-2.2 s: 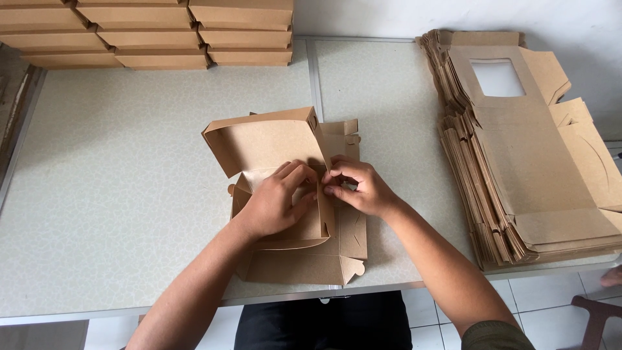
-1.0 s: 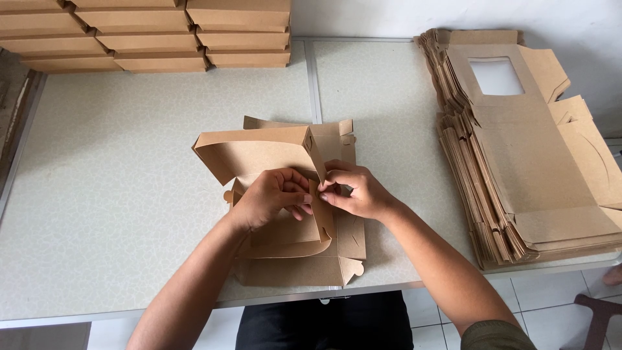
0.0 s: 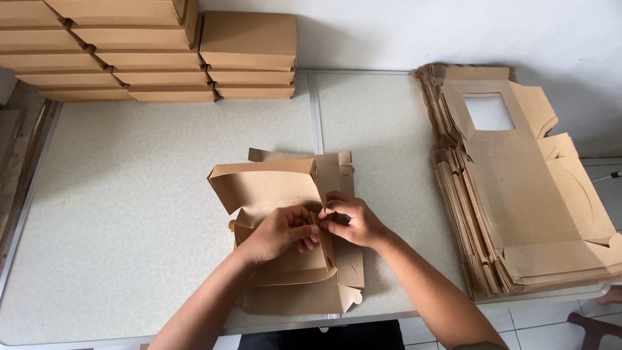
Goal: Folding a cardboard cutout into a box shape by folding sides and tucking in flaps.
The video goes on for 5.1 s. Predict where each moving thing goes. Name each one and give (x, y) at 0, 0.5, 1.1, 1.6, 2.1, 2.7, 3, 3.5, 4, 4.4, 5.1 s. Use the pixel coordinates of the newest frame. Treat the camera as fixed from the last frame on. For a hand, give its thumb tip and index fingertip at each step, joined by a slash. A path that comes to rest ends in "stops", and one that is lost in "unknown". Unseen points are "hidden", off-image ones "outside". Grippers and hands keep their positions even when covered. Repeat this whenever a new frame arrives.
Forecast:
left hand: (317, 230)/(317, 228) (312, 228)/(314, 228) (315, 229)/(314, 231) (306, 230)/(308, 231) (307, 228)/(309, 230) (309, 228)/(310, 228) (314, 229)/(314, 228) (307, 228)/(309, 228) (306, 224)/(308, 224) (309, 228)/(312, 226) (303, 224)/(306, 222)
right hand: (321, 222)/(324, 219) (322, 225)/(324, 224) (319, 223)/(323, 219) (319, 221)/(319, 217) (320, 222)/(321, 220) (316, 226)/(326, 225) (314, 227)/(329, 225) (320, 223)/(319, 220) (319, 224)/(318, 220) (320, 225)/(319, 222) (318, 221)/(312, 214)

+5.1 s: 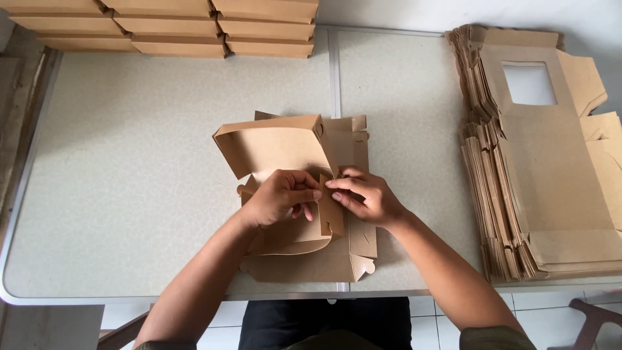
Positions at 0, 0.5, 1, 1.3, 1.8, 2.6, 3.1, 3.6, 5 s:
brown cardboard box with hinged lid: (284, 182) (283, 188) (284, 184) (284, 187) (283, 195) (280, 183) (280, 185) (282, 186) (286, 181)
left hand: (317, 196)/(320, 194) (320, 197)/(322, 196) (320, 199)/(322, 201) (319, 199)/(320, 202) (319, 200)/(319, 205) (312, 194)/(315, 199) (317, 195)/(318, 200) (317, 195)/(318, 195) (330, 202)/(318, 206)
right hand: (334, 194)/(327, 185) (338, 197)/(333, 193) (336, 195)/(332, 191) (335, 195)/(333, 194) (331, 199)/(340, 201) (331, 201)/(325, 194) (333, 201)/(329, 198) (332, 202)/(327, 203) (332, 200)/(333, 171)

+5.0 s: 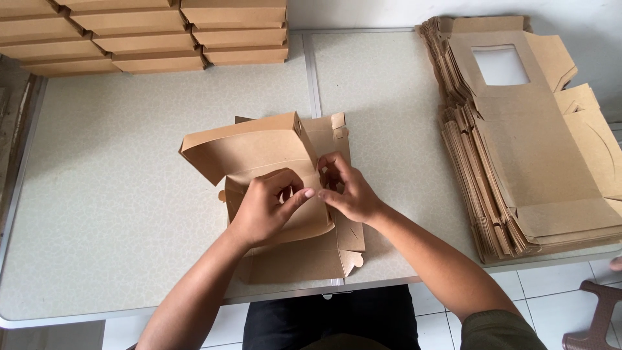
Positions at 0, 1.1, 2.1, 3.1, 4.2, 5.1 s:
brown cardboard box with hinged lid: (266, 175) (308, 136) (315, 126) (287, 116) (309, 130) (308, 136)
flat brown cardboard cutout with tabs: (296, 201) (318, 182) (328, 164) (334, 162) stops
left hand: (311, 191)/(300, 197) (296, 175)/(288, 168) (286, 171)/(286, 165) (301, 177)/(298, 165) (303, 166)/(300, 149) (303, 178)/(311, 168)
right hand: (313, 190)/(313, 163) (359, 146)/(355, 128) (371, 129)/(367, 111) (327, 171)/(323, 166) (355, 162)/(355, 162) (329, 186)/(333, 156)

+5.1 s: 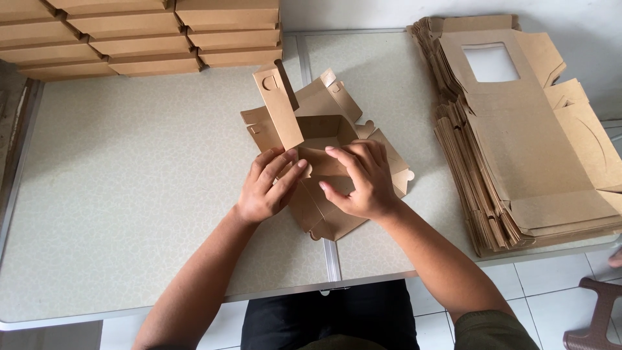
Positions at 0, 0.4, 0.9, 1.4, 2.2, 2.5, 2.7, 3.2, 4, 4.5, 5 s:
brown cardboard box with hinged lid: (301, 131) (306, 127) (309, 125) (310, 125) (307, 121) (308, 118) (306, 117) (281, 113) (292, 130) (301, 147) (302, 143)
flat brown cardboard cutout with tabs: (326, 155) (326, 155) (326, 155) (326, 155) (326, 155) (326, 155) (326, 155) (326, 155) (303, 165) stops
left hand: (297, 173)/(305, 163) (296, 174)/(310, 164) (297, 172)/(314, 159) (300, 178)/(292, 166) (302, 172)/(284, 179) (304, 171)/(285, 171) (300, 167)/(274, 128) (261, 148)/(261, 130) (251, 143)/(252, 123) (264, 148)/(273, 136) (243, 145)/(257, 142)
right hand: (323, 181)/(327, 150) (324, 174)/(325, 150) (322, 174)/(323, 151) (321, 175)/(322, 154) (315, 178)/(309, 169) (320, 177)/(310, 166) (314, 180)/(304, 171) (331, 178)/(328, 148) (350, 156)/(351, 140) (362, 142)/(353, 108) (360, 140)/(358, 114)

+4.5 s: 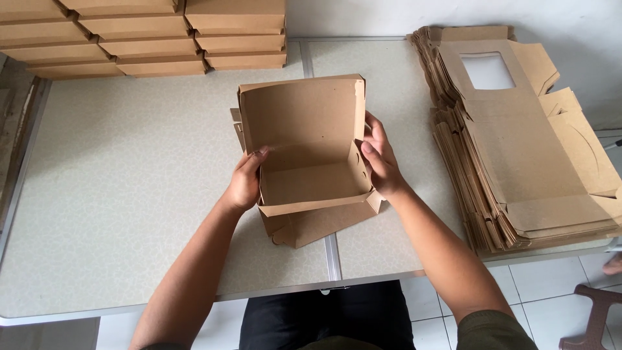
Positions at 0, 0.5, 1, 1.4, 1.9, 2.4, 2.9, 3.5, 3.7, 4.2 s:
brown cardboard box with hinged lid: (305, 148) (305, 145) (314, 129) (311, 132) (309, 133) (310, 138) (311, 150) (302, 145) (299, 142) (303, 152)
left hand: (268, 149)/(278, 137) (247, 146)/(260, 144) (249, 178)/(259, 113) (261, 158)/(255, 118) (255, 154)/(259, 123) (273, 166)/(256, 118) (276, 167)/(260, 121) (254, 146)/(252, 119) (251, 146)/(252, 121) (265, 150)/(262, 124)
right hand: (365, 143)/(357, 111) (362, 143)/(361, 118) (367, 139)/(367, 118) (363, 143)/(364, 123) (362, 148)/(361, 126) (360, 150)/(360, 126) (362, 156)/(358, 139) (355, 159)/(349, 136) (352, 165)/(345, 133) (336, 168)/(348, 138)

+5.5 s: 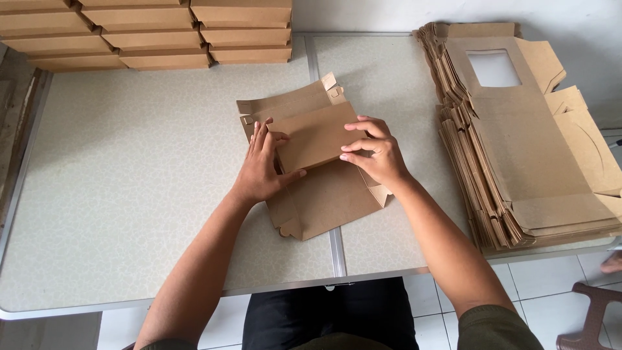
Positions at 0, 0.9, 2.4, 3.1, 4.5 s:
brown cardboard box with hinged lid: (315, 138) (319, 135) (316, 148) (315, 152) (317, 124)
left hand: (306, 175)/(287, 140) (292, 152)/(273, 127) (290, 154)/(289, 145) (291, 156)/(292, 149) (261, 135)/(280, 131)
right hand: (342, 155)/(343, 149) (343, 144)/(365, 110) (348, 148)/(346, 138) (347, 152)/(343, 144) (341, 154)/(344, 134)

